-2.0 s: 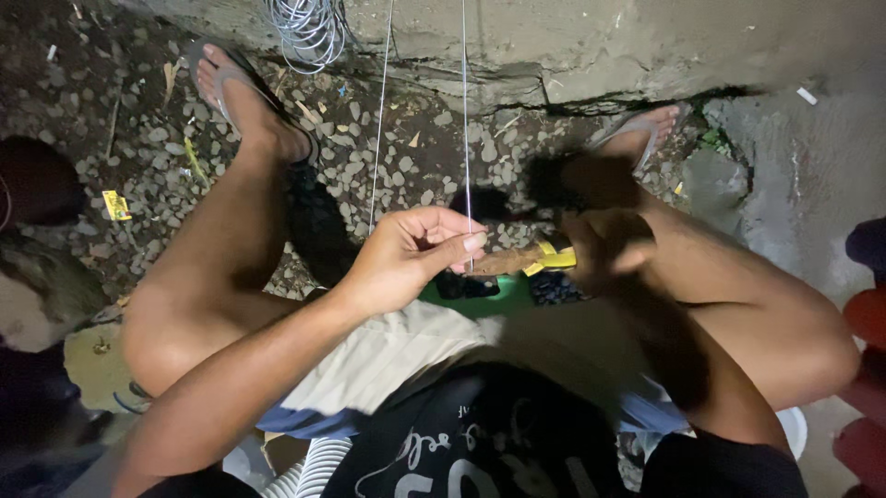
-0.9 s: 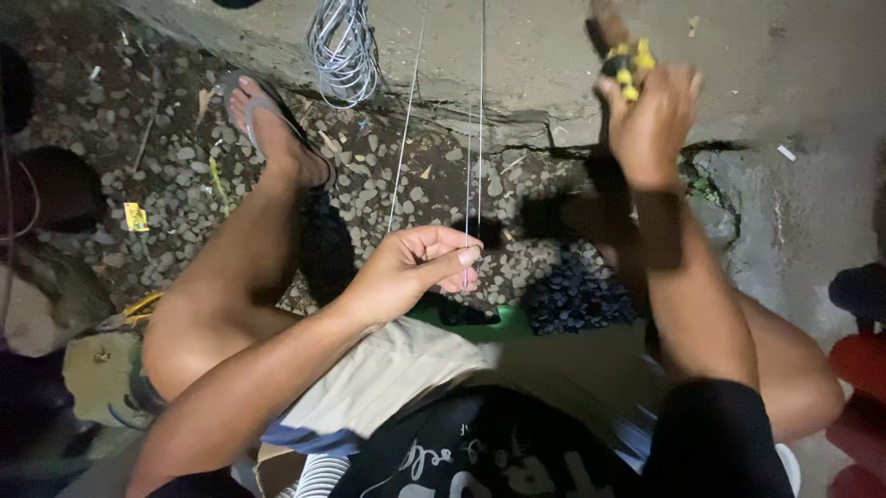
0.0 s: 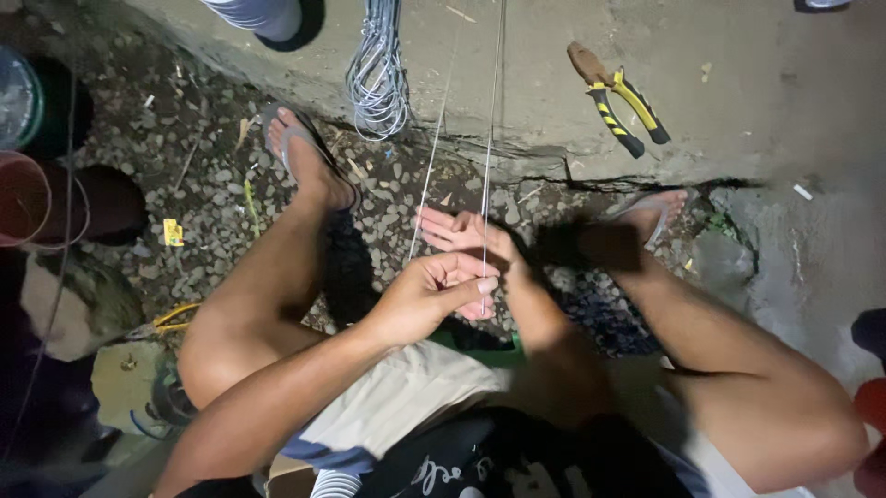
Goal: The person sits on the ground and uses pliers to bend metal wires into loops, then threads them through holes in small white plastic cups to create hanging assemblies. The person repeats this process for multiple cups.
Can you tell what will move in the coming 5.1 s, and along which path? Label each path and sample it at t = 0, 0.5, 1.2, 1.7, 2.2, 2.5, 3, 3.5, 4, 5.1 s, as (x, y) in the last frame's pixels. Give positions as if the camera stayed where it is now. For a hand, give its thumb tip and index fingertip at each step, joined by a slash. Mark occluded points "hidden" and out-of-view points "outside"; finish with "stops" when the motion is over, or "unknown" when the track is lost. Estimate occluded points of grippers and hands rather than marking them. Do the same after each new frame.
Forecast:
yellow and black pliers: (612, 94) (612, 94) (612, 94) (612, 94) (632, 101) (629, 176) (545, 260) (552, 298) (550, 309) (547, 304)
three-strand metal wire hanger: (487, 152) (448, 173) (502, 144) (489, 164) (486, 167) (486, 171) stops
left hand: (484, 283)/(496, 278) (434, 249)/(449, 240) (451, 240)/(443, 212) (488, 265)/(501, 249) (483, 266)/(495, 248) (485, 269)/(496, 250) stops
right hand: (477, 216)/(456, 229) (566, 169)/(550, 188) (491, 182)/(483, 197) (582, 121)/(630, 88) (638, 131)/(661, 98) (614, 236)/(608, 232) (504, 320)/(487, 290) (578, 330)/(561, 311) (576, 311)/(570, 308) (582, 320)/(562, 295)

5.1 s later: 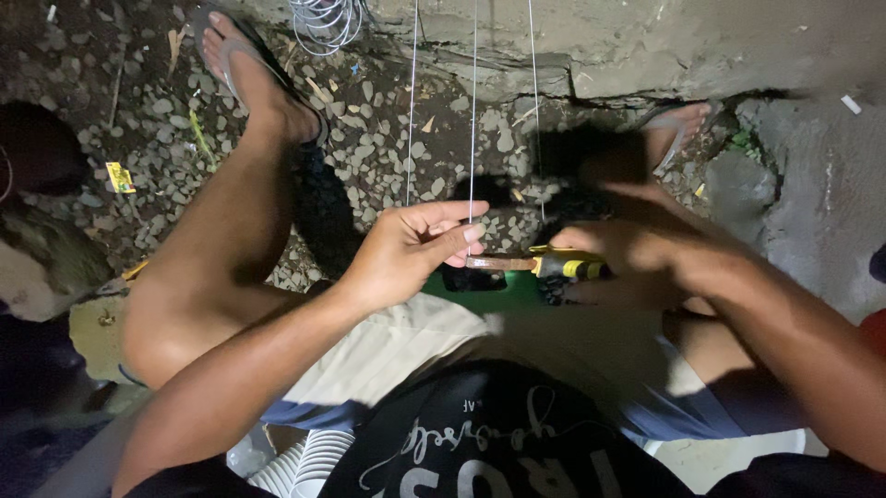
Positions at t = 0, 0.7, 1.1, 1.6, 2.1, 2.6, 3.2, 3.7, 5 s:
yellow and black pliers: (543, 264) (545, 263) (539, 263) (542, 261) (547, 254) (547, 238) (543, 234) outside outside
three-strand metal wire hanger: (472, 111) (474, 107) (475, 108) (485, 99) (486, 100) (481, 95) (473, 91) (461, 88) (430, 71)
left hand: (471, 234)/(484, 207) (475, 237)/(486, 212) (472, 233)/(484, 211) (478, 238)/(489, 222) (482, 240)/(490, 217) (477, 233)/(486, 212) (476, 238)/(483, 219) (457, 235)/(470, 214) (423, 207)/(434, 191)
right hand: (582, 275)/(560, 247) (572, 291)/(546, 264) (580, 288)/(567, 259) (568, 258)/(575, 222) (565, 225)/(580, 197) (562, 210)/(579, 187) (563, 192)/(580, 176) (665, 22)/(707, 12) (532, 97)/(516, 103)

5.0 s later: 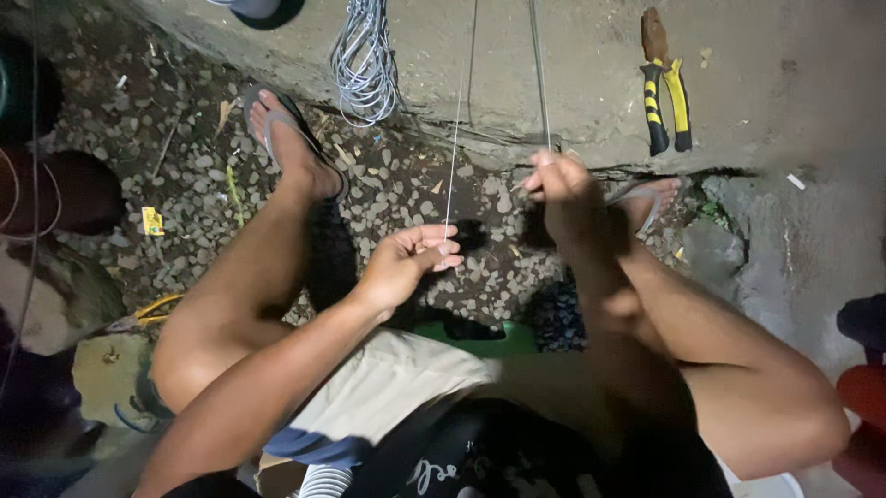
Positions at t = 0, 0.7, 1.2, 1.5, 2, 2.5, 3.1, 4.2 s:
yellow and black pliers: (663, 83) (663, 83) (663, 83) (663, 83) (701, 62) (781, 51) (733, 116) (543, 285)
three-strand metal wire hanger: (455, 136) (486, 129) (477, 144) (478, 147) (478, 144) (478, 138) (477, 143) (485, 166)
left hand: (443, 248)/(453, 235) (439, 230)/(441, 213) (471, 254)/(484, 241) (472, 255)/(486, 243) (474, 257)/(486, 247) (473, 257)/(485, 246) (474, 257)/(487, 245) (480, 262)/(491, 246)
right hand: (541, 159)/(527, 164) (477, 168)/(466, 178) (618, 102)/(681, 91) (649, 106)/(694, 78) (705, 75)/(719, 73) (792, 45)/(775, 43) (716, 134)/(705, 125) (578, 312)/(562, 280)

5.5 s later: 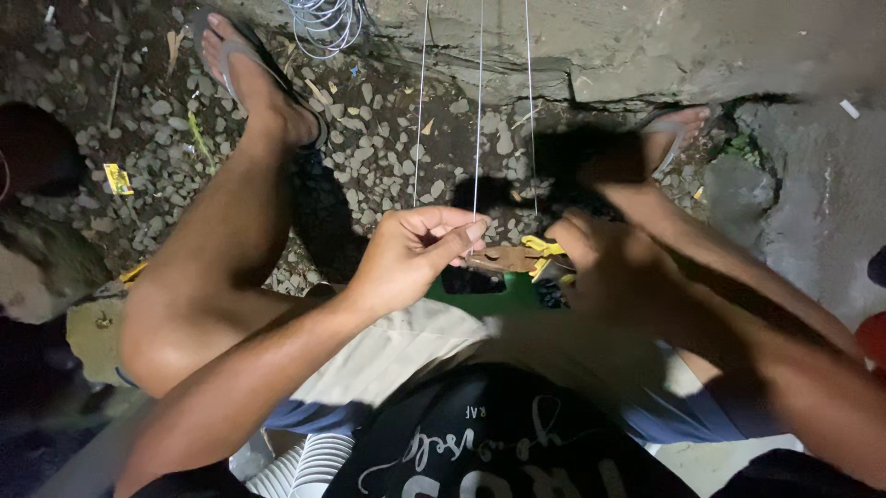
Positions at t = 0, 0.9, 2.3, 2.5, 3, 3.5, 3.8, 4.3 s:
yellow and black pliers: (533, 259) (536, 240) (649, 59) (609, 141) (522, 267) (523, 267) (523, 264) (535, 234)
left hand: (472, 234)/(484, 226) (475, 233)/(483, 212) (463, 242)/(474, 223) (463, 249)/(473, 228) (462, 249)/(473, 229) (463, 250)/(471, 231) (464, 249)/(471, 233) (464, 239)/(471, 219)
right hand: (561, 276)/(560, 250) (558, 208)/(566, 195) (628, 83)/(649, 80) (596, 163)/(601, 167) (539, 300)/(558, 296) (543, 292)/(556, 281) (535, 289)/(533, 283) (552, 254)/(550, 247)

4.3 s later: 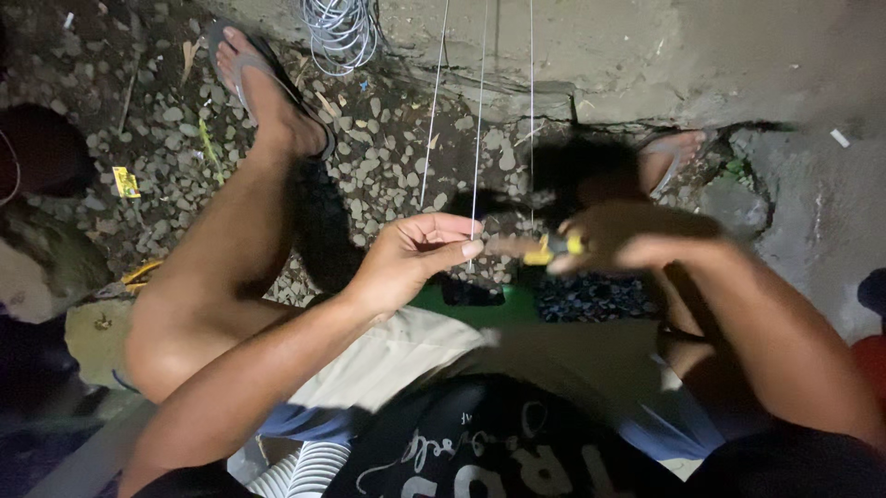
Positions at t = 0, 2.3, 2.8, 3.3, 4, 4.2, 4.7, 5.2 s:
yellow and black pliers: (540, 248) (686, 53) stops
three-strand metal wire hanger: (479, 122) (497, 19) (498, 87) (497, 113) (518, 124) (501, 131) (499, 139) (498, 139)
small white plastic cup: hidden outside outside (455, 251) (455, 255) (472, 274) (474, 283) (473, 285)
right hand: (556, 267)/(553, 261) (494, 235)/(488, 224) (504, 238)/(499, 221) (493, 231)/(487, 233) (513, 231)/(516, 219) (495, 249)/(502, 241) stops

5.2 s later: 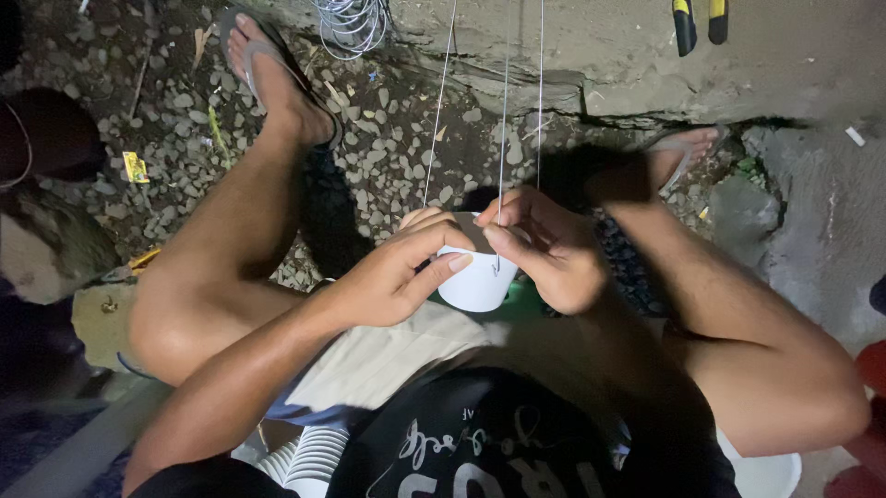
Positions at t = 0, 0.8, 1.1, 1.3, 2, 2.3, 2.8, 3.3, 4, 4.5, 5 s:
three-strand metal wire hanger: (504, 118) (497, 126) (494, 126) (497, 126) (503, 132) (505, 133) (500, 132) (496, 133) (474, 130) (438, 126) (483, 125)
small white plastic cup: (475, 268) (463, 260) (461, 263) (461, 268) (471, 289) (473, 291) (478, 299) (469, 302) (459, 303) (460, 295) (470, 285)
left hand: (462, 267)/(471, 260) (480, 305)/(468, 272) (491, 304)/(462, 275) (490, 305)/(460, 275) (482, 298)/(480, 279) (483, 293)/(483, 277) (481, 293)/(486, 282) (471, 300)/(471, 284) (466, 292)/(459, 279) (431, 257)/(431, 254) (466, 261)/(464, 258)
right hand: (498, 238)/(503, 227) (488, 247)/(492, 252) (483, 252)/(486, 249) (484, 254)/(485, 246) (494, 289)/(496, 276) (494, 291)/(499, 277) (499, 290)/(502, 275) (483, 286)/(486, 276) (533, 218)/(518, 209) (507, 241)/(492, 252) (490, 239)/(484, 244)

